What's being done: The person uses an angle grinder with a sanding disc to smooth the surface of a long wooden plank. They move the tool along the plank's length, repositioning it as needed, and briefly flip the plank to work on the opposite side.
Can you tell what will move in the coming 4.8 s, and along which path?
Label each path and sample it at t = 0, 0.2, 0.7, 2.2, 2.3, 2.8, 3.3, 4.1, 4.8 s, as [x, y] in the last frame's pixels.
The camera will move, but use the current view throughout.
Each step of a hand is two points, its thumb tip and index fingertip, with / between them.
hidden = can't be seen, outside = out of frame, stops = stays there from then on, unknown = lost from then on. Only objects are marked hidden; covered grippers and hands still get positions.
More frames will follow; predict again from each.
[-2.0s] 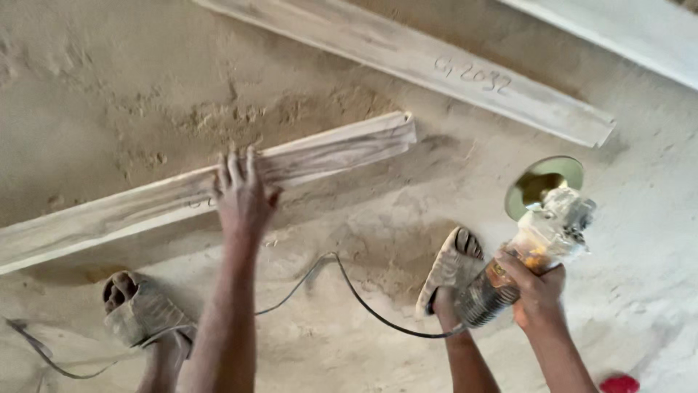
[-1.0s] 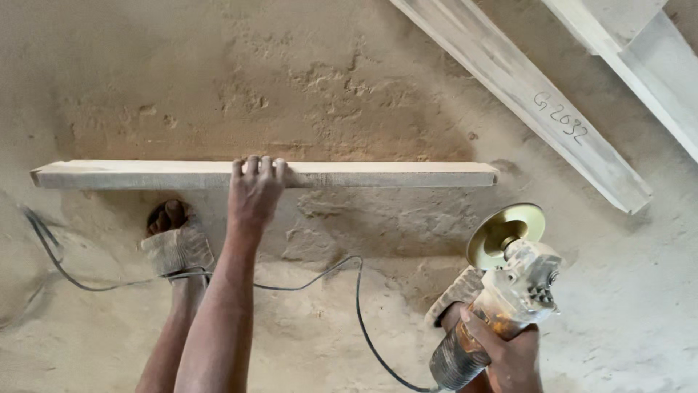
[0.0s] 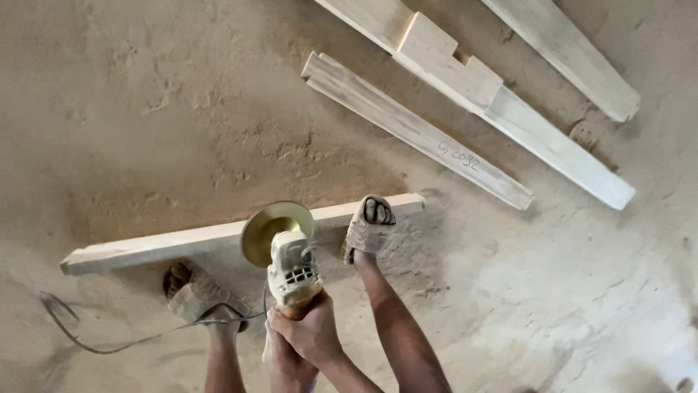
angle grinder with sanding disc: [292, 275] [277, 279] [220, 289] [259, 260] [274, 262] [139, 285] [137, 276] [249, 269] [206, 283]
left hand: [301, 332]/[286, 307] [270, 306]/[278, 293] [250, 341]/[219, 320] [269, 311]/[243, 283] [279, 310]/[255, 280] [173, 335]/[134, 307] [175, 326]/[143, 303] [260, 321]/[230, 287] [233, 331]/[208, 306]
right hand: [273, 314]/[281, 299] [267, 314]/[277, 289] [196, 328]/[206, 321] [248, 282]/[254, 277] [260, 281]/[266, 274] [125, 326]/[136, 311] [128, 311]/[138, 300] [232, 298]/[237, 288] [191, 315]/[198, 301]

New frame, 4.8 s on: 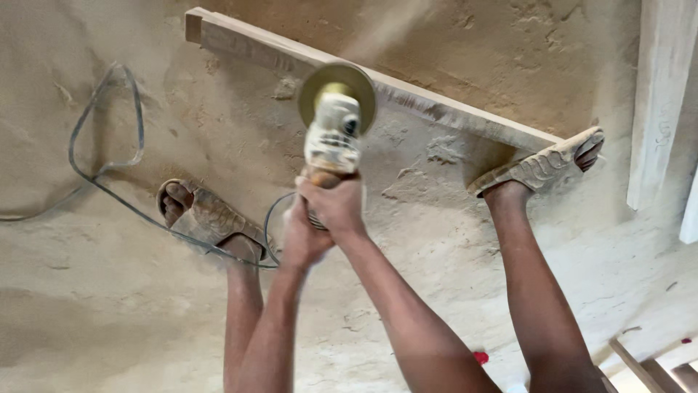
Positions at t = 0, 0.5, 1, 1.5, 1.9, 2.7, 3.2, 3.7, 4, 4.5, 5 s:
angle grinder with sanding disc: [333, 147] [419, 158] [247, 104] [458, 172] [269, 118] [419, 168] [399, 150] [224, 102] [354, 146] [302, 123] [238, 95]
left hand: [352, 221]/[319, 176] [405, 227]/[381, 169] [293, 187]/[258, 147] [431, 227]/[422, 169] [304, 199]/[265, 153] [405, 234]/[384, 176] [388, 216]/[361, 159] [276, 180]/[250, 149] [370, 222]/[348, 192] [376, 237]/[356, 201] [275, 182]/[227, 141]
right hand: [304, 180]/[313, 166] [377, 183]/[386, 175] [227, 151]/[245, 125] [417, 183]/[427, 170] [245, 163]/[256, 140] [381, 191]/[390, 182] [364, 175]/[370, 162] [553, 154]/[528, 128] [429, 155]/[418, 139] [357, 169]/[360, 151] [515, 113]/[507, 93]

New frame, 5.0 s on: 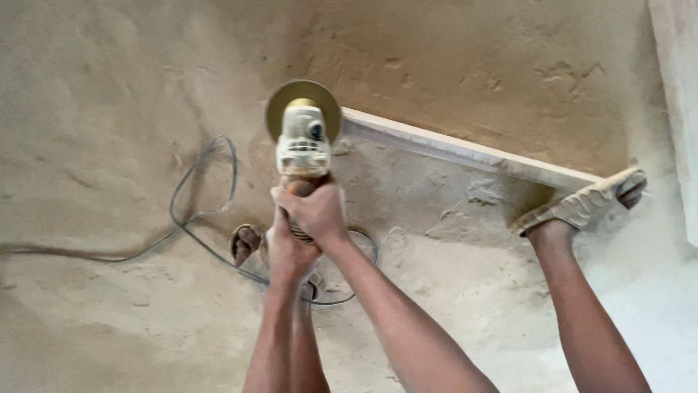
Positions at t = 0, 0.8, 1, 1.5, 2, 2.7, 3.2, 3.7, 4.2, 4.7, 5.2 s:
angle grinder with sanding disc: [303, 154] [484, 210] [495, 215] [299, 159] [444, 207] [341, 173] [361, 179] [501, 217] [290, 159] [439, 219] [324, 171]
left hand: [336, 226]/[295, 192] [486, 266]/[461, 218] [480, 268]/[466, 215] [345, 230]/[322, 199] [458, 272]/[427, 223] [375, 235]/[352, 211] [381, 238]/[366, 217] [483, 270]/[470, 218] [332, 221]/[311, 201] [446, 276]/[415, 229] [366, 230]/[345, 206]
right hand: [550, 158]/[539, 141] [518, 210]/[519, 197] [455, 230]/[460, 217] [482, 189]/[484, 179] [521, 208]/[521, 204] [607, 190]/[573, 167] [570, 186]/[542, 168] [465, 234]/[468, 228] [548, 187]/[531, 173] [431, 229]/[438, 211] [599, 182]/[568, 164]

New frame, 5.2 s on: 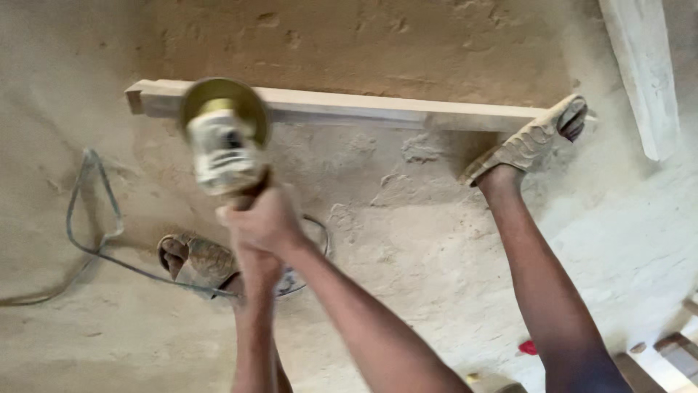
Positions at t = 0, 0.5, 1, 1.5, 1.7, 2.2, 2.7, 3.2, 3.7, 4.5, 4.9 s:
angle grinder with sanding disc: [227, 159] [415, 165] [306, 156] [343, 172] [423, 176] [242, 157] [198, 147] [405, 171] [397, 168] [324, 157] [421, 182]
left hand: [287, 215]/[261, 192] [429, 232]/[390, 180] [339, 221]/[311, 196] [359, 230]/[333, 200] [424, 233]/[396, 184] [283, 218]/[257, 194] [252, 218]/[217, 194] [416, 234]/[383, 189] [408, 230]/[372, 185] [345, 226]/[311, 191] [414, 237]/[398, 186]
right hand: [530, 113]/[502, 98] [426, 171]/[427, 159] [484, 136]/[463, 122] [370, 177]/[370, 159] [391, 202]/[397, 189] [228, 208]/[240, 176] [185, 196]/[203, 160] [376, 199]/[381, 186] [364, 201]/[369, 189] [297, 196]/[301, 183] [386, 203]/[392, 192]

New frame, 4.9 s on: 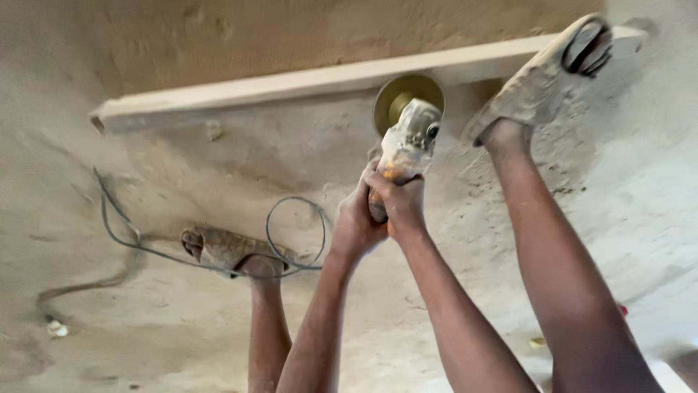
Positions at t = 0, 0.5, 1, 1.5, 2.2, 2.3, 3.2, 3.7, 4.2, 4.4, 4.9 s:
angle grinder with sanding disc: [404, 150] [381, 142] [386, 115] [356, 133] [593, 94] [623, 101] [362, 134] [528, 111] [642, 129] [532, 142] [350, 147]
left hand: [399, 210]/[374, 158] [399, 221]/[361, 193] [406, 202]/[376, 175] [387, 185]/[364, 172] [610, 165]/[578, 132] [621, 169]/[591, 130] [413, 190]/[384, 170] [559, 173]/[524, 146] [603, 192]/[598, 135] [525, 207]/[501, 167] [411, 204]/[384, 183]
right hand: [369, 177]/[376, 163] [381, 179]/[390, 147] [369, 163]/[375, 132] [372, 165]/[381, 131] [561, 132]/[559, 121] [581, 124]/[576, 121] [375, 169]/[382, 128] [512, 150]/[517, 130] [587, 144]/[590, 140] [494, 173]/[499, 157] [367, 181]/[369, 145]

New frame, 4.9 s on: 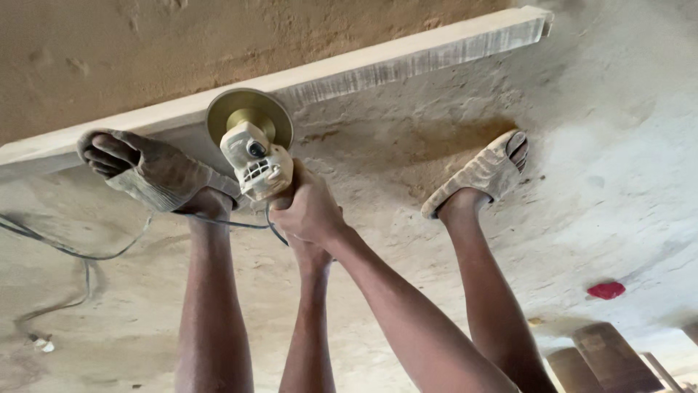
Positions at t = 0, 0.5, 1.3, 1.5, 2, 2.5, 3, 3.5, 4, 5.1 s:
angle grinder with sanding disc: [260, 164] [298, 148] [608, 103] [559, 127] [240, 155] [328, 135] [441, 102] [618, 111] [285, 148] [629, 67]
left hand: [339, 214]/[311, 194] [367, 204]/[333, 180] [576, 180]/[560, 115] [523, 198]/[503, 138] [316, 204]/[284, 188] [390, 195]/[354, 173] [483, 169]/[449, 146] [577, 188]/[549, 119] [346, 206]/[317, 185] [608, 157]/[562, 105]
right hand: [275, 200]/[277, 161] [307, 188]/[313, 142] [553, 129]/[556, 120] [502, 154]/[515, 136] [252, 200]/[262, 157] [335, 177]/[340, 143] [440, 153]/[447, 113] [557, 130]/[566, 122] [282, 203]/[291, 151] [574, 101]/[583, 95]

